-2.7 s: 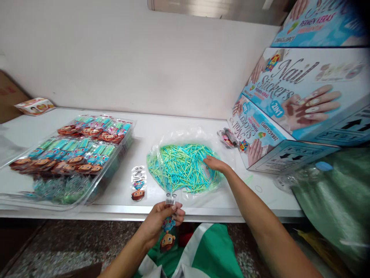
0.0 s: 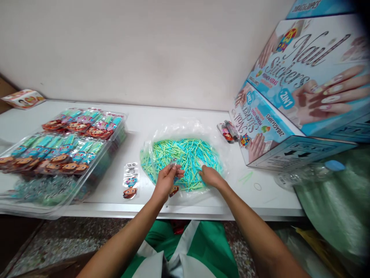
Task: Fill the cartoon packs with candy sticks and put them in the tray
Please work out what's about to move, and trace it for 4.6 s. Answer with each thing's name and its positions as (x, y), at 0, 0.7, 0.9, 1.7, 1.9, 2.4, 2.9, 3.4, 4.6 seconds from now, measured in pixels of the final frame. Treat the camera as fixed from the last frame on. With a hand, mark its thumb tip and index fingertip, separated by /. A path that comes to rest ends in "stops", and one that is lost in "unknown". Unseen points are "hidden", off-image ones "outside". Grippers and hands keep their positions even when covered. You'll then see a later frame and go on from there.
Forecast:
cartoon girl candy pack: (174, 182) (184, 189) (178, 188) (177, 185) (181, 178) (180, 181) (180, 197) (176, 201) (175, 206)
bunch of blue and green candy sticks: (200, 168) (202, 165) (197, 167) (194, 170) (192, 170) (188, 177) (186, 182) (181, 183) (183, 186)
left hand: (178, 165)/(180, 167) (189, 171)/(193, 175) (185, 171)/(187, 173) (185, 174)/(187, 176) (186, 175)/(187, 180) (183, 180)/(184, 181) (192, 186)/(192, 192) (186, 179)/(189, 184) (188, 185)/(185, 188)
right hand: (200, 172)/(202, 173) (199, 161)/(196, 168) (195, 170)/(198, 174) (194, 174)/(197, 175) (193, 175)/(197, 176) (193, 183)/(190, 176) (185, 177)/(179, 173) (187, 173)/(186, 176) (187, 180)/(190, 184)

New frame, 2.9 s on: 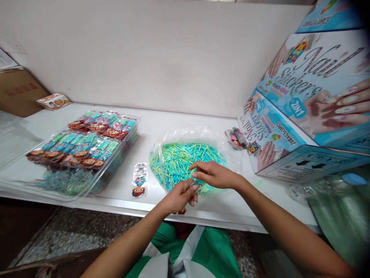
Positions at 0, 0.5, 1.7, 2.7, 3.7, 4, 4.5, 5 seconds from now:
cartoon girl candy pack: (187, 197) (184, 200) (182, 206) (184, 204) (184, 206) (183, 206) (183, 205) (182, 208)
left hand: (199, 187)/(199, 193) (194, 179)/(196, 185) (196, 185)/(192, 189) (195, 184)/(192, 190) (194, 186)/(194, 191) (194, 185)/(195, 192) (193, 185)/(193, 194) (193, 185)/(193, 196)
right hand: (193, 177)/(188, 174) (195, 174)/(194, 177) (194, 181)/(197, 186) (196, 176)/(195, 177) (196, 177)/(196, 181) (198, 179)/(196, 179) (198, 178)/(198, 181) (195, 178)/(194, 179)

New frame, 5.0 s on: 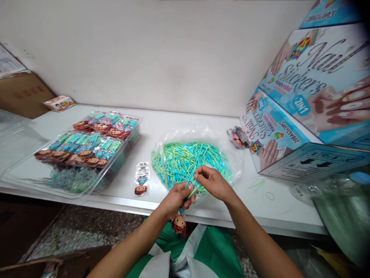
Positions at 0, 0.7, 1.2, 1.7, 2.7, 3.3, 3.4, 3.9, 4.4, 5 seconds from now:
cartoon girl candy pack: (183, 206) (180, 205) (179, 206) (179, 207) (179, 205) (179, 188) (179, 186) (180, 183) (179, 182) (169, 187)
bunch of blue and green candy sticks: (191, 185) (190, 186) (189, 188) (189, 188) (188, 189) (180, 178) (180, 178) (179, 180) (179, 181) hidden
left hand: (194, 184)/(194, 194) (192, 183)/(191, 193) (192, 183)/(191, 193) (192, 184)/(190, 194) (192, 184)/(191, 193) (186, 180)/(186, 178) (185, 180)/(185, 178) (186, 185)/(184, 168) (185, 185)/(183, 170) (174, 184)/(181, 185)
right hand: (196, 176)/(195, 177) (197, 178)/(197, 181) (195, 172)/(192, 172) (193, 172)/(192, 176) (194, 170)/(192, 174) (206, 159)/(205, 161) (193, 171)/(194, 172) (190, 172)/(189, 175) (190, 173)/(188, 175) (180, 177)/(179, 180)

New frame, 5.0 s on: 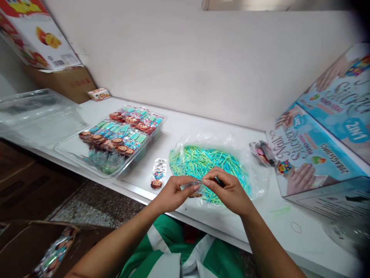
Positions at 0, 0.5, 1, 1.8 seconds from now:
cartoon girl candy pack: (194, 188) (65, 142) (61, 136) (70, 146)
left hand: (200, 186)/(205, 188) (62, 138)/(61, 136) (66, 138)/(62, 137) (69, 139)/(72, 144)
right hand: (206, 180)/(203, 183) (210, 176)/(210, 176) (211, 179)/(211, 177) (208, 182)/(209, 179)

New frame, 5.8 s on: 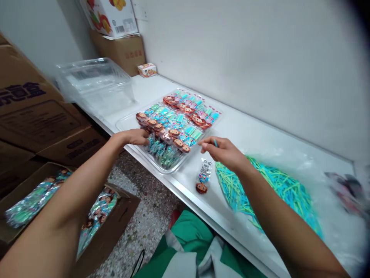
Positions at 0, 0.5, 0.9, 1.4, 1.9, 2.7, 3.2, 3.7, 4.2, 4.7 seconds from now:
cartoon girl candy pack: (204, 176) (204, 176) (204, 176) (206, 175) (200, 172) (249, 221) (256, 226) (255, 221) (281, 228) (278, 223)
bunch of blue and green candy sticks: hidden hidden hidden hidden hidden hidden (294, 221) (295, 211) (316, 216) (325, 219)
right hand: (204, 145)/(199, 146) (268, 190)/(260, 185) unknown

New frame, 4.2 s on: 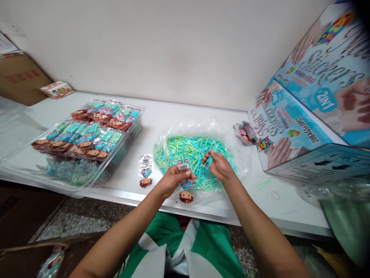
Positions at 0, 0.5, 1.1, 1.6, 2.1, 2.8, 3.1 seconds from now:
cartoon girl candy pack: (186, 182) (187, 179) (185, 178) (187, 169) stops
bunch of blue and green candy sticks: (209, 161) (207, 160) (202, 164) (198, 164) (196, 167) stops
left hand: (192, 173)/(191, 173) (195, 168)/(194, 163) (195, 163)/(195, 167) (194, 169)/(193, 174) (192, 171)/(189, 176) (190, 173)/(191, 174) (192, 170)/(186, 176)
right hand: (210, 150)/(209, 154) (203, 160)/(203, 167) (204, 169)/(205, 171) (201, 170)/(206, 172) (199, 173)/(203, 174) (199, 175)/(202, 175) (202, 172)/(203, 171)

